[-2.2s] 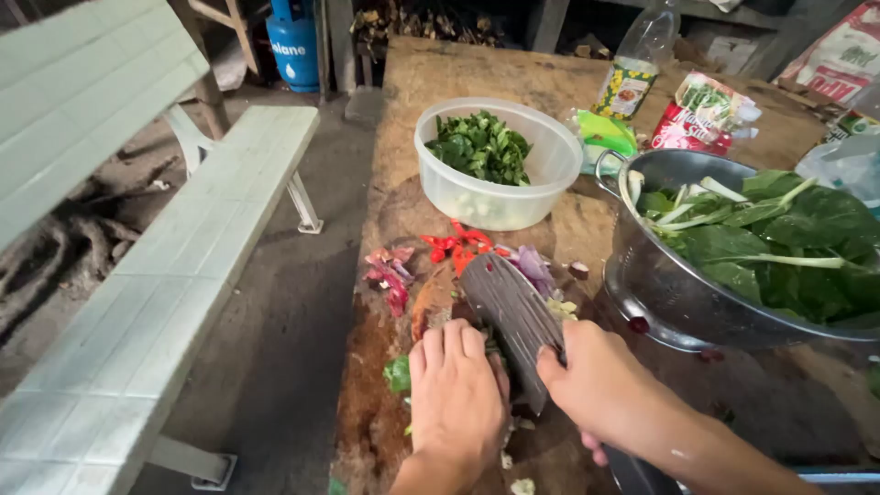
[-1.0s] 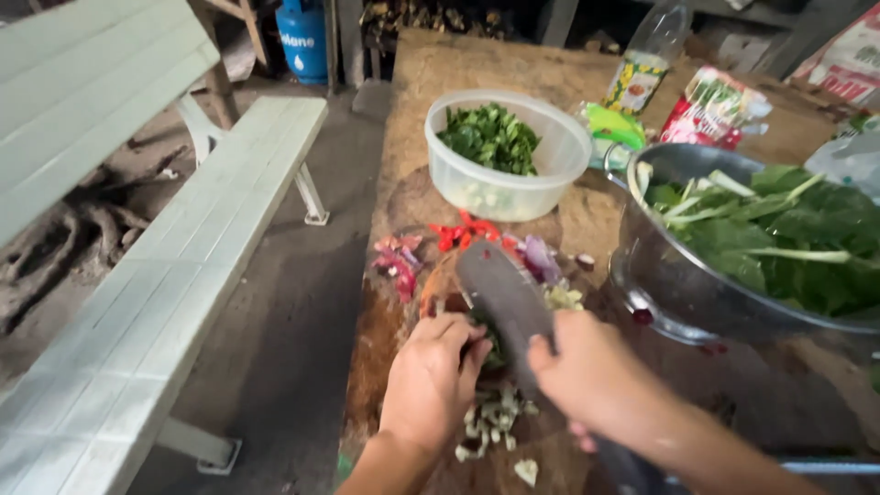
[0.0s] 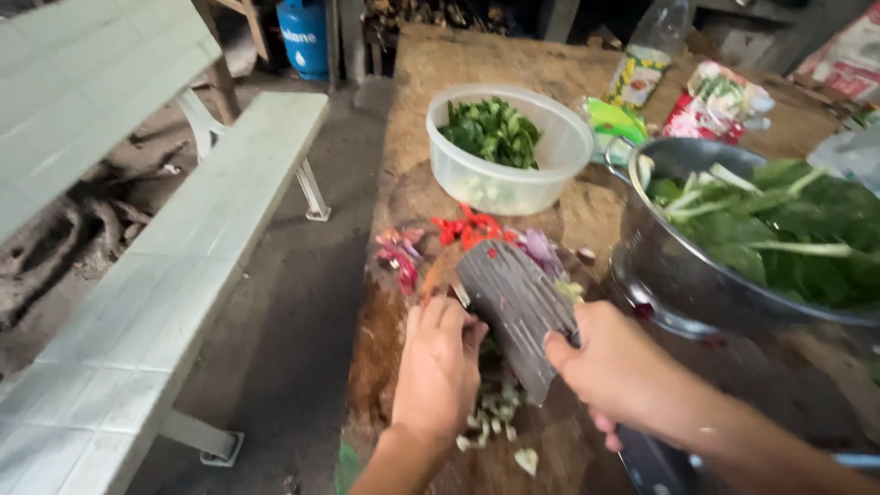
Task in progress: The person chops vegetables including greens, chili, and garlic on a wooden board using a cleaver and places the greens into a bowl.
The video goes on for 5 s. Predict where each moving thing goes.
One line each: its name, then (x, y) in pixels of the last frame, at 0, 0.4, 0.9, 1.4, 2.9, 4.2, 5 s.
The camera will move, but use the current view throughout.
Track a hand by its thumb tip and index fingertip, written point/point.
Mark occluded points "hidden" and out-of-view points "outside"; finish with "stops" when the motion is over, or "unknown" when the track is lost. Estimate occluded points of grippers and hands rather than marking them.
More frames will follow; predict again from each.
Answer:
cleaver with black handle: (529, 330) (519, 320) (517, 322) (560, 300) (562, 299) (528, 315) (521, 309)
handful of chopped leafy greens: (485, 344) (482, 333) (481, 333) (501, 324) (504, 327) (473, 337) (490, 354)
left hand: (478, 332)/(471, 325) (476, 345)/(469, 324) (475, 348)/(470, 328) (480, 326)/(468, 307) (489, 329)/(488, 314) (466, 343)/(458, 328) (462, 352)/(464, 336)
right hand: (538, 334)/(550, 358) (525, 323)/(539, 338) (519, 329)/(541, 341) (563, 301)/(575, 314) (563, 301)/(576, 323) (531, 321)/(547, 338) (522, 311)/(529, 318)

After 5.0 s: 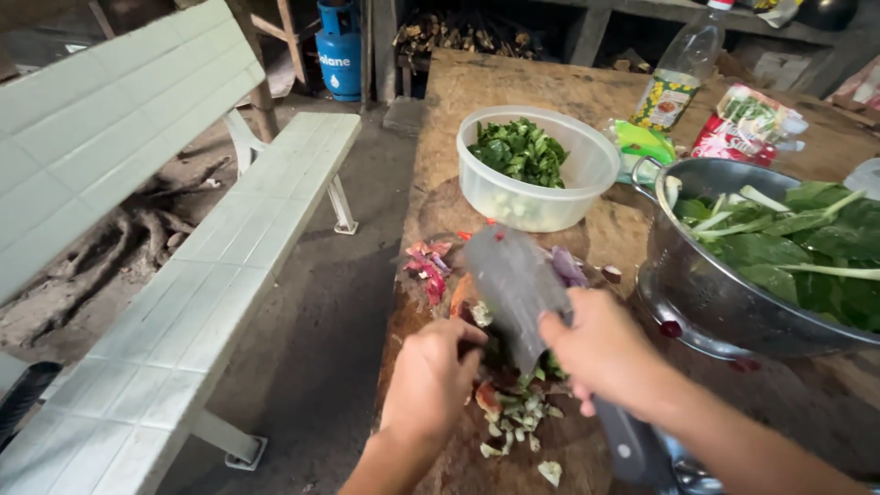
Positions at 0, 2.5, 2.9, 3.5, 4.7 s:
cleaver with black handle: (533, 313) (570, 153) (568, 146) (579, 134) (646, 200)
handful of chopped leafy greens: (502, 357) (514, 152) (518, 146) stops
small green leaf piece: hidden (547, 328) (547, 328) (547, 328) (555, 295)
right hand: (535, 315)/(542, 323) (571, 133)/(571, 143) (573, 124)/(572, 136) (585, 118)/(588, 124) (652, 198)/(651, 212)

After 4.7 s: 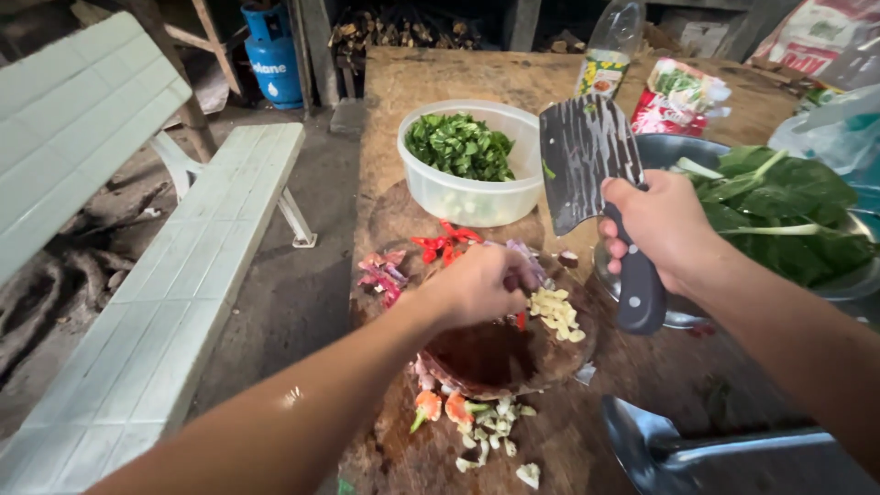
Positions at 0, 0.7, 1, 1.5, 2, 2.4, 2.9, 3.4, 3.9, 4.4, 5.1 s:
cleaver with black handle: (600, 186) (542, 121) (532, 123) (550, 159) (709, 242) (619, 353) (588, 378) (579, 382) stops
bunch of whole bok choy leaves: hidden hidden hidden hidden hidden hidden hidden (728, 182) (718, 177) (672, 188) (684, 185)
left hand: (516, 299)/(528, 290) (446, 103)/(444, 91) (453, 122)/(460, 110) (457, 151)/(471, 121) (615, 189)/(619, 188) (497, 168)/(502, 166) (548, 180)/(553, 183) (668, 151)/(672, 140) (683, 184)/(692, 168) (671, 152)/(653, 171) (676, 156)/(660, 149)
right hand: (604, 186)/(605, 201) (543, 117)/(545, 126) (531, 119)/(535, 129) (550, 156)/(556, 166) (729, 260)/(733, 276) (663, 347)/(675, 364) (620, 376)/(620, 368) (784, 180)/(761, 189) (775, 164)/(768, 172) (662, 205)/(664, 229) (753, 181)/(731, 177)

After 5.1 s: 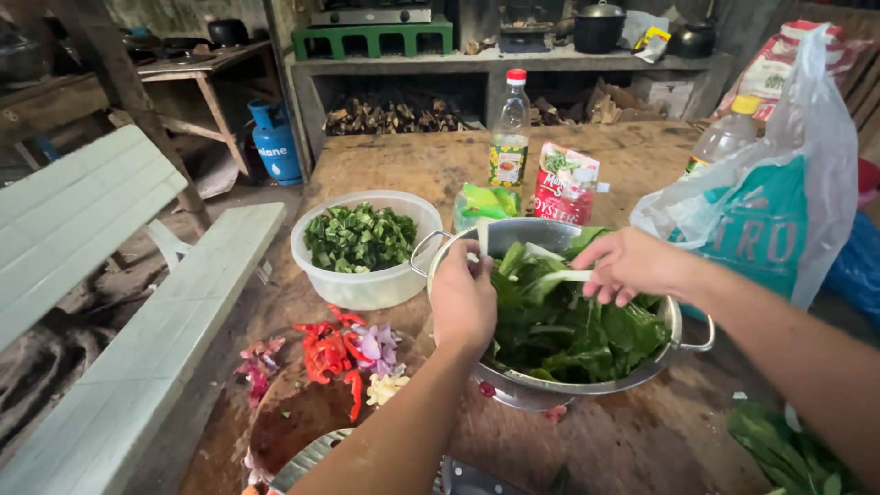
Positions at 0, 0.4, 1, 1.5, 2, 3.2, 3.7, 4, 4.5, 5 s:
bunch of whole bok choy leaves: (502, 286) (509, 288) (527, 314) (524, 306) (523, 309) (525, 323) (519, 311) (521, 295) (526, 300) (521, 305)
left hand: (489, 261)/(480, 253) (500, 259)/(499, 254) (511, 269)/(507, 263) (518, 270)/(513, 267) (516, 268)/(517, 278) (531, 290)/(528, 291) (508, 276)/(508, 275) (503, 264)/(508, 256) (517, 265)/(516, 256) (514, 258)/(527, 270)
right hand: (589, 276)/(577, 270) (577, 243)/(572, 252) (520, 250)/(518, 244) (619, 245)/(602, 239) (597, 224)/(581, 227) (532, 263)/(533, 266) (544, 216)/(545, 221) (525, 225)/(515, 230) (545, 246)/(532, 256) (531, 257)/(529, 262)

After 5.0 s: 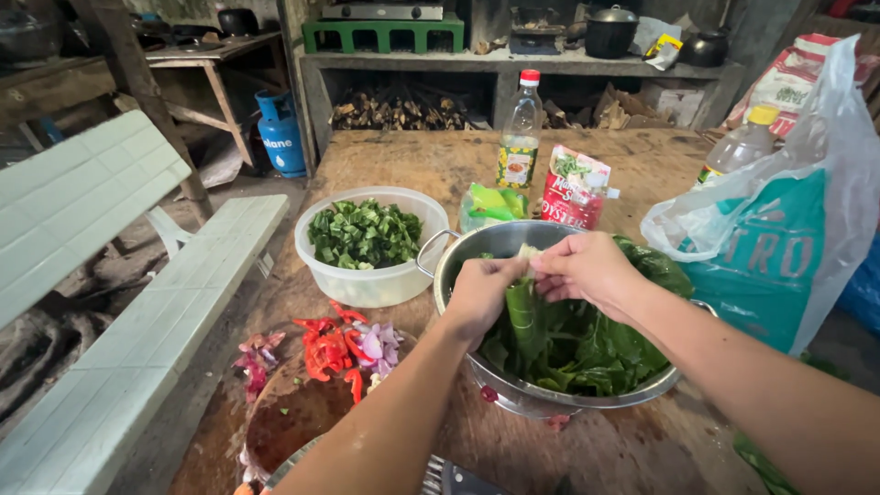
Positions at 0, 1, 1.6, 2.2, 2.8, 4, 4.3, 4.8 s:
bunch of whole bok choy leaves: (527, 309) (517, 315) (489, 301) (517, 297) (515, 311) (482, 283) (492, 281) (524, 312)
left hand: (522, 262)/(535, 274) (507, 259)/(504, 256) (477, 246)/(475, 240) (508, 241)/(516, 237) (518, 249)/(525, 244) (469, 226)/(478, 218) (479, 227)/(489, 225) (531, 256)/(540, 265)
right hand: (540, 261)/(537, 266) (630, 202)/(621, 215) (580, 358)/(566, 344) (536, 247)/(523, 256) (522, 265)/(524, 278) (537, 369)/(522, 361) (550, 338)/(527, 322) (600, 264)/(573, 275)

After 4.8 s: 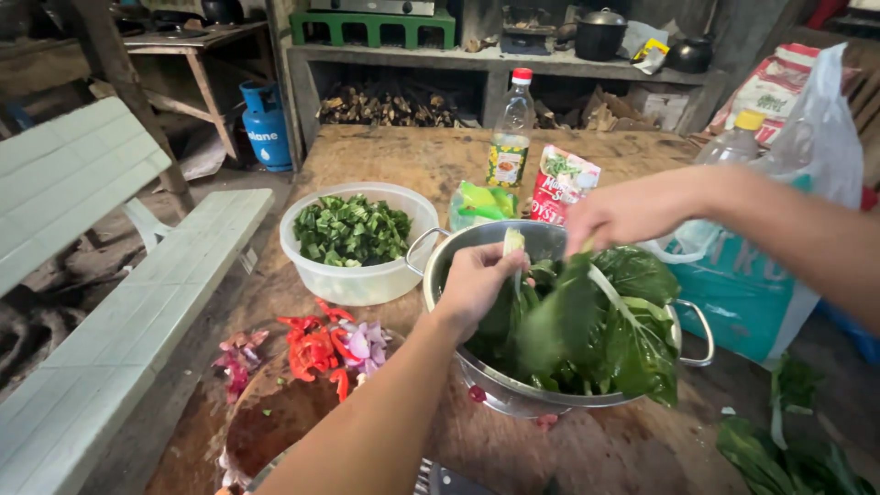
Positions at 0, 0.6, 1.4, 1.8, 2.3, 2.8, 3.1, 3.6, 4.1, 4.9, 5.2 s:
bunch of whole bok choy leaves: (514, 309) (524, 315) (525, 317) (524, 323) (520, 326) (514, 320) (493, 307) (483, 305) (490, 303) (509, 319) (509, 323)
left hand: (521, 253)/(530, 262) (519, 257)/(530, 257) (529, 264)/(538, 262) (538, 270)/(544, 258) (536, 279)/(528, 268) (513, 272)/(506, 260) (466, 246)/(455, 242) (446, 250)/(426, 248) (463, 251)/(443, 247) (512, 262)/(506, 251) (516, 269)/(512, 255)
right hand: (590, 261)/(564, 273) (539, 243)/(528, 250) (550, 245)/(545, 251) (542, 229)/(543, 234) (546, 235)/(536, 243) (571, 224)/(558, 228) (541, 335)/(525, 284) (563, 301)/(541, 303) (547, 278)/(557, 286) (522, 238)/(507, 242) (523, 240)/(506, 246)

